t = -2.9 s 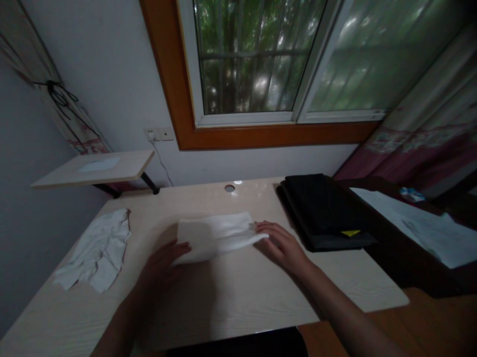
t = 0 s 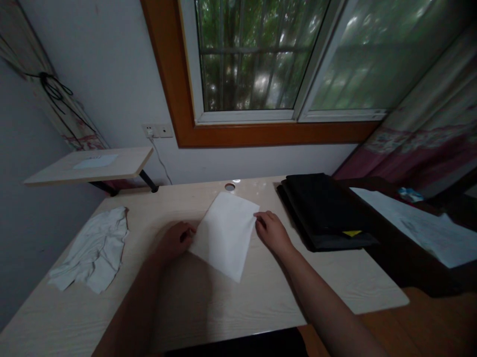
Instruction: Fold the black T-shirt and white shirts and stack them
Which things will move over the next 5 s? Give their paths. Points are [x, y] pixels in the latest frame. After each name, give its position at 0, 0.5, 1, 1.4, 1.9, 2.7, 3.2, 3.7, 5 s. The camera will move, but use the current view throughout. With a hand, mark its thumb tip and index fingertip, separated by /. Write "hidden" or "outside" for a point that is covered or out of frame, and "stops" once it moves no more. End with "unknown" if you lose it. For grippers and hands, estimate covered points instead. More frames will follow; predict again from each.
folded white shirt: [225, 234] [233, 238] [225, 240] [223, 250] [224, 254] [219, 252] [221, 251] [238, 239] [321, 200]
left hand: [187, 238]/[195, 234] [197, 234]/[203, 234] [197, 227]/[198, 215] [196, 222]/[189, 212] [209, 231]/[191, 208] [200, 231]/[181, 207] [202, 228]/[182, 207] [200, 226]/[184, 206] [201, 230]/[198, 210]
right hand: [259, 222]/[254, 216] [252, 223]/[250, 215] [244, 228]/[240, 220] [241, 231]/[235, 222] [240, 233]/[235, 219] [235, 231]/[226, 228] [238, 237]/[232, 222] [251, 224]/[247, 208] [336, 193]/[338, 182]

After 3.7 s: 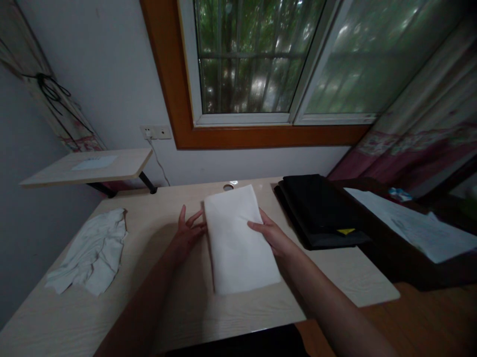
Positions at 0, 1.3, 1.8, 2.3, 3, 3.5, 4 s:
folded white shirt: [238, 238] [316, 200] [324, 199] [318, 198] [321, 198] [319, 202] [321, 206]
left hand: [200, 226]/[183, 206] [201, 229]/[198, 210] [202, 233]/[202, 214] [202, 233]/[206, 219] [203, 234]/[207, 223] stops
right hand: [250, 224]/[246, 208] [330, 193]/[333, 183] [345, 197]/[349, 184] [322, 204]/[322, 194] [326, 224]/[314, 213] [335, 228]/[319, 215] unknown

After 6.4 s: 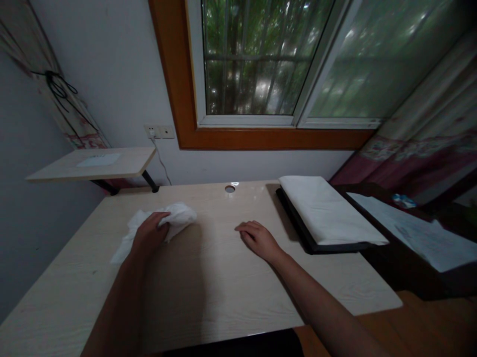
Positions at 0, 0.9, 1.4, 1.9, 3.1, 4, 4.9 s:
crumpled white shirt: [155, 226] [214, 232] [215, 231] [220, 224] [210, 248] [205, 232] [221, 233]
left hand: [167, 224]/[169, 214] [198, 235]/[198, 218] [195, 230]/[198, 226] [181, 217]/[180, 214] [194, 233]/[198, 223] [170, 216]/[171, 215] [191, 226]/[192, 224]
right hand: [243, 233]/[235, 231] [244, 223]/[239, 223] [233, 237]/[232, 224] [265, 217]/[264, 215] [238, 230]/[236, 225] [246, 226]/[245, 224] [237, 236]/[234, 237]

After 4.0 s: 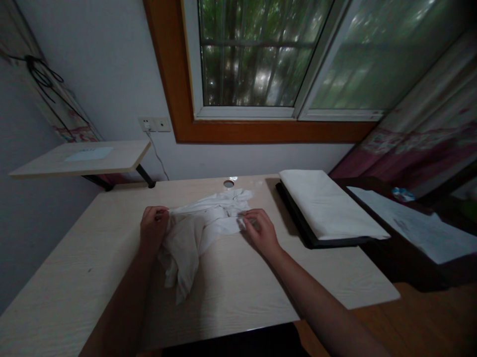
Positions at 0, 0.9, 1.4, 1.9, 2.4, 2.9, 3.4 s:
crumpled white shirt: [203, 228] [218, 230] [235, 223] [236, 221] [235, 222] [233, 222] [230, 218]
left hand: [166, 212]/[167, 211] [188, 222]/[189, 220] [195, 227]/[199, 223] [197, 233]/[205, 236] [198, 234]/[203, 234] [197, 239]/[208, 234] [198, 237]/[208, 231]
right hand: [245, 221]/[244, 219] [235, 231]/[233, 232] [269, 210]/[258, 205] [266, 214]/[269, 202] [219, 264]/[213, 238] [228, 249]/[226, 255] [252, 221]/[246, 210]

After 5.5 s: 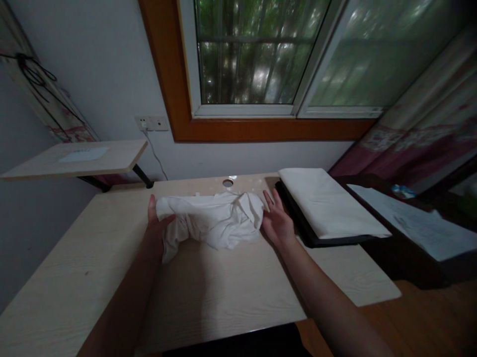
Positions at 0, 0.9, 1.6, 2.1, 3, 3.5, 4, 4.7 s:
crumpled white shirt: [213, 218] [215, 218] [219, 214] [215, 211] [213, 218] [211, 224] [213, 229] [212, 207]
left hand: [176, 211]/[157, 197] [207, 245]/[211, 229] [177, 216]/[180, 210] [196, 226]/[201, 214] [170, 217]/[170, 211] [172, 221]/[173, 222] unknown
right hand: [271, 205]/[271, 189] [244, 217]/[240, 216] [255, 211]/[251, 206] [235, 227]/[233, 218] [274, 205]/[269, 202] [273, 207]/[270, 203] [254, 212]/[250, 215] [247, 220]/[245, 207]

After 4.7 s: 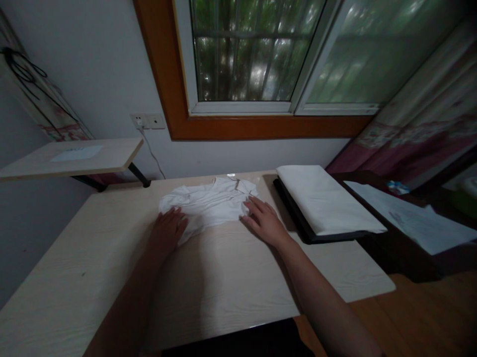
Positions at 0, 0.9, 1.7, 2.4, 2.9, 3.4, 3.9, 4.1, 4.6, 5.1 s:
crumpled white shirt: [210, 205] [209, 199] [209, 219] [206, 217] [210, 219] [215, 227] [213, 225] [210, 225] [211, 222] [221, 231]
left hand: [185, 222]/[186, 216] [184, 225]/[188, 214] [171, 209]/[171, 211] [167, 209]/[168, 210] [172, 210]/[169, 214] [177, 212]/[187, 226] [192, 222]/[195, 214] [182, 216]/[183, 208] [180, 216]/[181, 208] [214, 246]/[219, 239]
right hand: [246, 218]/[243, 205] [250, 211]/[245, 207] [253, 214]/[252, 212] [243, 221]/[237, 217] [257, 211]/[252, 209] [262, 209]/[259, 208] [263, 210]/[259, 209] [274, 210]/[270, 210] [250, 226]/[237, 227] [248, 213]/[243, 211]

